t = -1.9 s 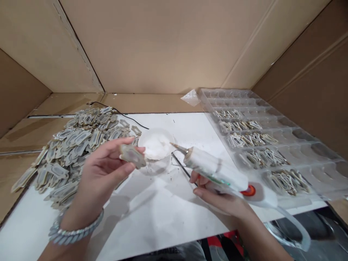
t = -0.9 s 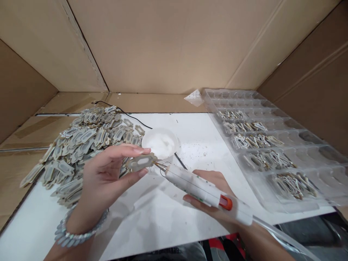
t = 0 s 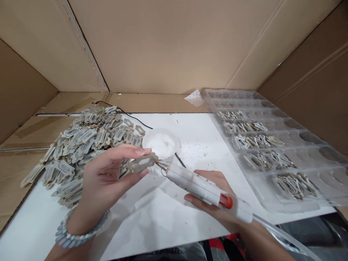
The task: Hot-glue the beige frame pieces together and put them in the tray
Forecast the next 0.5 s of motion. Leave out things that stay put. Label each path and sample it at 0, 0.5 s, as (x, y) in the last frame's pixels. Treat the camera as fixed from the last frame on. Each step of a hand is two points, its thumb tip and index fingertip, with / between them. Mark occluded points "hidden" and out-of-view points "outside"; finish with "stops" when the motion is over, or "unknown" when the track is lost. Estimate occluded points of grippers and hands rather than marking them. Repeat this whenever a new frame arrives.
left hand: (149, 170)/(143, 159) (147, 166)/(137, 153)

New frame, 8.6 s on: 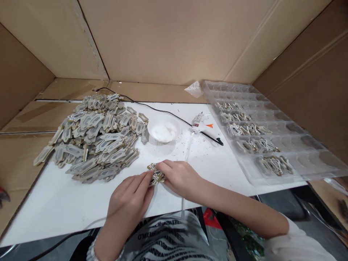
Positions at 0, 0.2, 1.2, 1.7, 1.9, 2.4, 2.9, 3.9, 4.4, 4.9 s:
beige open frame piece: hidden hidden (177, 174) (180, 157) (179, 163) (171, 169) (172, 169) (173, 171) (168, 169) (165, 168)
beige open frame piece: hidden hidden (171, 179) (166, 186) (166, 186) (166, 186) (166, 186) (166, 186) (166, 186) (169, 183)
beige open frame piece: (156, 175) (156, 176) (141, 183) (145, 184) (146, 187) (153, 193) (152, 193) (152, 193) (155, 190) (157, 187)
beige open frame piece: hidden hidden hidden hidden hidden (138, 176) (138, 176) (137, 176) (149, 176) (154, 175)
left hand: (150, 182)/(155, 172) (152, 183)/(157, 174) (143, 184)/(132, 200) (143, 183)/(137, 181) (145, 187)/(143, 187) (149, 196)/(152, 190) (152, 165)/(153, 166) (136, 200)/(137, 182) (145, 194)/(147, 179) (152, 191)/(153, 177)
right hand: (161, 175)/(156, 173) (161, 177)/(152, 174) (175, 181)/(166, 166) (185, 158)/(180, 159) (183, 163)/(178, 159) (175, 161)/(177, 162) (166, 164)/(164, 165) (182, 170)/(174, 163) (177, 169)/(171, 165) (170, 185)/(169, 172)

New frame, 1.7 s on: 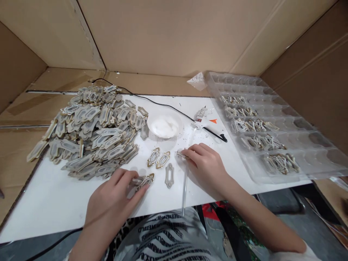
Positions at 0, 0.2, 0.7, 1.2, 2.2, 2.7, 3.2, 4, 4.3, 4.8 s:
beige open frame piece: (181, 154) (180, 159) (172, 165) (172, 166) (173, 167) (168, 166) (165, 165) (164, 162) stops
beige open frame piece: (144, 181) (145, 184) (153, 190) (151, 191) (151, 191) (154, 187) (157, 186) (153, 183) stops
beige open frame piece: hidden hidden (136, 175) (136, 175) (135, 175) (147, 175) (154, 174) (149, 170) stops
left hand: (142, 181)/(136, 178) (144, 184)/(142, 184) (148, 193)/(152, 187) (152, 162)/(153, 163) (135, 198)/(135, 179) (144, 191)/(147, 176) (152, 189)/(152, 174) (148, 186)/(151, 175) (148, 186)/(152, 176) (154, 191)/(158, 183)
right hand: (186, 155)/(181, 156) (184, 160)/(179, 156) (176, 158)/(177, 158) (167, 161)/(165, 161) (183, 167)/(174, 160) (178, 167)/(171, 162) (170, 183)/(169, 169) (170, 169)/(165, 173) (176, 153)/(170, 152) (170, 129)/(165, 123)

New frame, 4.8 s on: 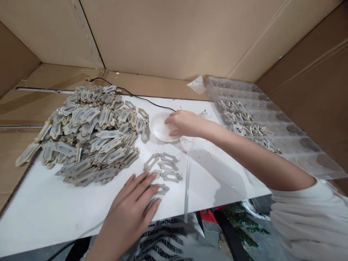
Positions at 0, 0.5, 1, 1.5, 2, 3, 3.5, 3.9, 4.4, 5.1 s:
translucent film strips: hidden (170, 128) (167, 121) (165, 118) (152, 167) hidden hidden (126, 193) (129, 191) (124, 202)
left hand: (155, 197)/(160, 188) (148, 197)/(156, 189) (146, 196)/(155, 191) (140, 185)/(145, 171) (144, 155)/(156, 139) (133, 176)/(143, 168) (133, 186)/(143, 172) (128, 190)/(128, 179) (131, 191)/(132, 178) (118, 205)/(121, 195)
right hand: (171, 132)/(166, 126) (175, 126)/(171, 126) (176, 119)/(167, 119) (162, 116)/(170, 113) (152, 157)/(151, 161) (166, 138)/(157, 124) (174, 129)/(160, 124) (172, 135)/(168, 124) (178, 126)/(173, 122) (177, 124)/(171, 125)

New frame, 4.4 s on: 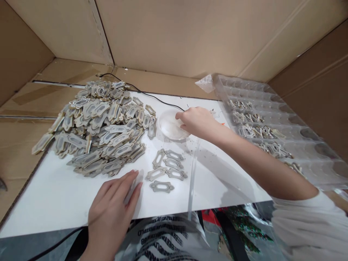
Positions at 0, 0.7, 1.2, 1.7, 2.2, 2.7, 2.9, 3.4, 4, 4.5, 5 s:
beige open frame piece: (159, 158) (159, 158) (159, 158) (159, 158) hidden hidden hidden (166, 153) hidden hidden hidden
translucent film strips: (134, 184) (129, 194) (134, 186) (133, 187) (115, 192) (124, 194) (127, 194) hidden hidden hidden (124, 186)
translucent film strip: hidden hidden (175, 123) (178, 119) (127, 183) hidden hidden hidden hidden hidden hidden
left hand: (137, 185)/(138, 172) (124, 197)/(127, 188) (132, 184)/(138, 177) (130, 186)/(135, 180) (118, 192)/(113, 175) (130, 191)/(131, 175) (135, 189)/(133, 173) (142, 185)/(148, 175) (140, 182)/(134, 166) (143, 175)/(134, 158) (130, 181)/(126, 180)
right hand: (185, 124)/(179, 119) (184, 122)/(178, 123) (185, 121)/(179, 123) (187, 116)/(178, 115) (139, 171)/(140, 177) (140, 175)/(142, 173) (150, 174)/(151, 166) (166, 169)/(163, 164) (149, 167)/(147, 159) (149, 162)/(144, 162) (151, 159)/(147, 163)

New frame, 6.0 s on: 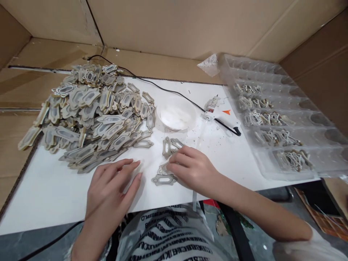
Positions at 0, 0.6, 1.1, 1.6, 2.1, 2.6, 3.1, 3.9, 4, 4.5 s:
translucent film strips: (132, 178) (140, 183) (124, 185) (120, 187) hidden hidden hidden hidden hidden hidden
translucent film strip: hidden hidden (145, 171) (137, 171) (142, 163) (145, 165) (153, 166) (149, 172) (161, 179) (165, 179)
left hand: (136, 173)/(139, 163) (154, 187)/(160, 177) (127, 178)/(131, 169) (123, 179)/(130, 168) (132, 169)/(135, 161) (136, 168)/(137, 170) (144, 171)/(148, 173) (154, 183)/(151, 189) (155, 183)/(153, 187) (156, 185)/(155, 189)
right hand: (170, 164)/(169, 169) (170, 165)/(169, 168) (148, 176)/(153, 165) (145, 167)/(148, 170) (149, 159)/(149, 163) (151, 159)/(150, 163) (159, 161)/(158, 167) (196, 172)/(194, 175) (195, 174)/(195, 179) (191, 174)/(189, 172)

